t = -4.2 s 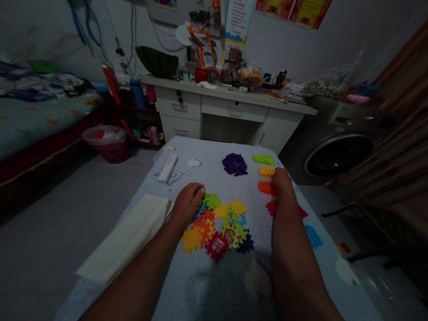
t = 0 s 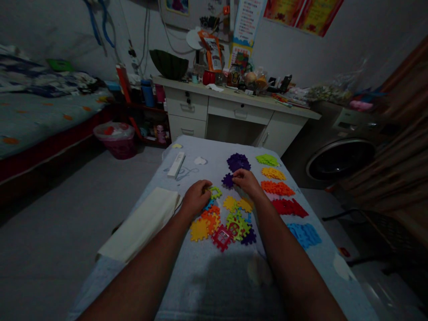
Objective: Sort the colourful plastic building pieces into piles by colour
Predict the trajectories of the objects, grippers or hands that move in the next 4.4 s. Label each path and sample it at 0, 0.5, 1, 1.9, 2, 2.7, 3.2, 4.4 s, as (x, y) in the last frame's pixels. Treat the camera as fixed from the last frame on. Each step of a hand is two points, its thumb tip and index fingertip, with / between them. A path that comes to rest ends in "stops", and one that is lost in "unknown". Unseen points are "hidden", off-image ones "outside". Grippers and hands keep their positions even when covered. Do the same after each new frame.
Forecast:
purple square puzzle piece: (228, 181) (239, 164) (238, 165) hidden hidden hidden hidden hidden
green open frame piece: (215, 192) (216, 192) (215, 192) (215, 194) (216, 193) (266, 158) (269, 159) hidden
right hand: (232, 179)/(233, 177) (246, 165)/(244, 162) (243, 169)/(241, 163) (219, 200)/(213, 191) (221, 199)/(216, 192) (271, 160)/(269, 158) (272, 160)/(270, 158) (247, 212)/(246, 200)

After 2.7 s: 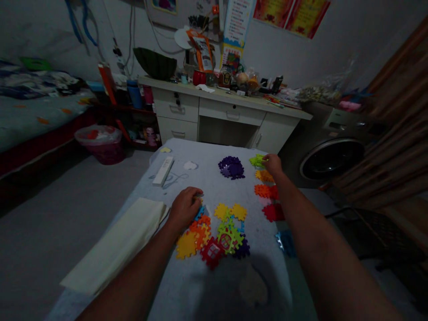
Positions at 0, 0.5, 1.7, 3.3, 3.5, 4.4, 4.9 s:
yellow square puzzle piece: (238, 212) (238, 212) (239, 211) (273, 178) hidden hidden hidden
yellow square puzzle piece: (222, 211) (222, 211) (222, 211) (222, 211) (222, 211) (227, 202) (272, 172)
right hand: (264, 162)/(262, 160) (266, 163)/(264, 160) (240, 220)/(239, 206) unknown

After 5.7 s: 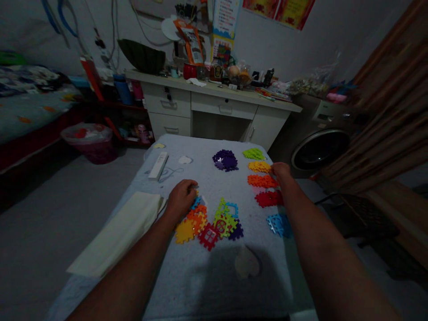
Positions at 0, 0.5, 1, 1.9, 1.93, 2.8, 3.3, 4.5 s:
yellow open frame piece: hidden (193, 195) (192, 191) (252, 164) (252, 164) hidden hidden hidden
green triangle puzzle piece: (222, 207) (222, 207) (222, 207) (222, 207) (222, 207) (222, 207) (221, 209) (237, 190)
left hand: (194, 190)/(198, 185) (190, 185)/(195, 182) (183, 178)/(190, 178) (196, 190)/(199, 186) (195, 190)/(199, 186) (195, 192)/(199, 187) (198, 196)/(200, 191) (221, 243)/(223, 213)
right hand: (266, 166)/(267, 165) (220, 189)/(218, 186) (191, 199)/(191, 187) (254, 162)/(255, 158) (255, 162)/(256, 158) (241, 177)/(238, 174) (224, 210)/(221, 199) (238, 190)/(238, 188)

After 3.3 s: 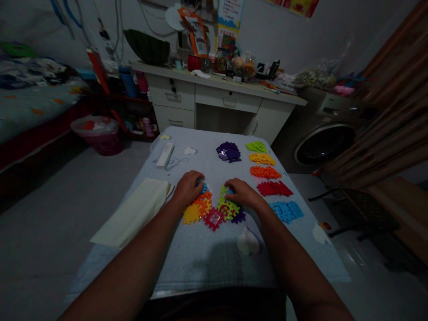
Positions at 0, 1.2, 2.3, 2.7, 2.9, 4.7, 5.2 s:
green triangle puzzle piece: (225, 193) (238, 177) (252, 146) (249, 146) (249, 147) hidden hidden
green arch frame piece: (225, 210) (229, 207) (219, 193) (219, 195) (219, 195) (247, 151) (248, 148)
left hand: (202, 183)/(204, 180) (225, 225)/(226, 199) (217, 194)/(220, 190) (209, 185)/(209, 180) (206, 184)/(205, 180) (198, 172)/(201, 170) (197, 170)/(200, 168)
right hand: (227, 197)/(225, 188) (241, 179)/(241, 177) (256, 147)/(255, 144) (252, 147)/(249, 144) (254, 149)/(250, 144) (249, 152)/(249, 150) unknown

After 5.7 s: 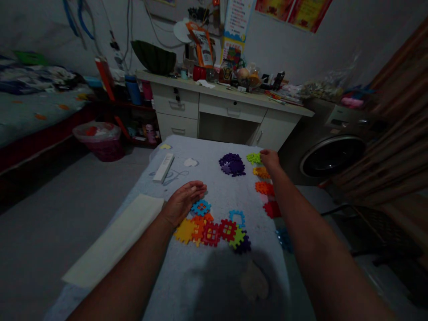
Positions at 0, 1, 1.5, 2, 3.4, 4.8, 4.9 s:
blue open frame piece: (237, 218) (241, 213) (289, 229) (286, 239) hidden hidden hidden
green square puzzle piece: (237, 237) (237, 237) (237, 237) (237, 237) (250, 198) (259, 157) (260, 158)
left hand: (197, 188)/(201, 184) (196, 189)/(199, 185) (199, 191)/(201, 186) (200, 194)/(200, 188) (201, 196)/(202, 194) stops
right hand: (260, 156)/(258, 153) (248, 210)/(243, 207) (293, 225)/(288, 224) (284, 230)/(277, 224) (253, 208)/(252, 192) (266, 159)/(264, 155) (267, 159)/(265, 154)

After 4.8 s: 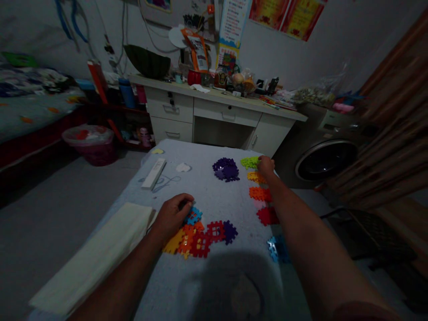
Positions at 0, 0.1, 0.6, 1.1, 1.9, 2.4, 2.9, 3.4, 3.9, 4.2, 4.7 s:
purple square puzzle piece: (229, 232) (229, 232) (228, 231) (230, 231) (231, 222) (231, 218) (230, 178) (224, 167) hidden hidden hidden
right hand: (260, 165)/(258, 160) (261, 164)/(259, 159) (229, 236)/(226, 218) (235, 234)/(230, 225) (228, 233)/(229, 220) (232, 230)/(232, 214) (229, 186)/(231, 180) (226, 167)/(226, 164) (226, 192)/(225, 187) (219, 232)/(214, 222) (218, 240)/(215, 222)

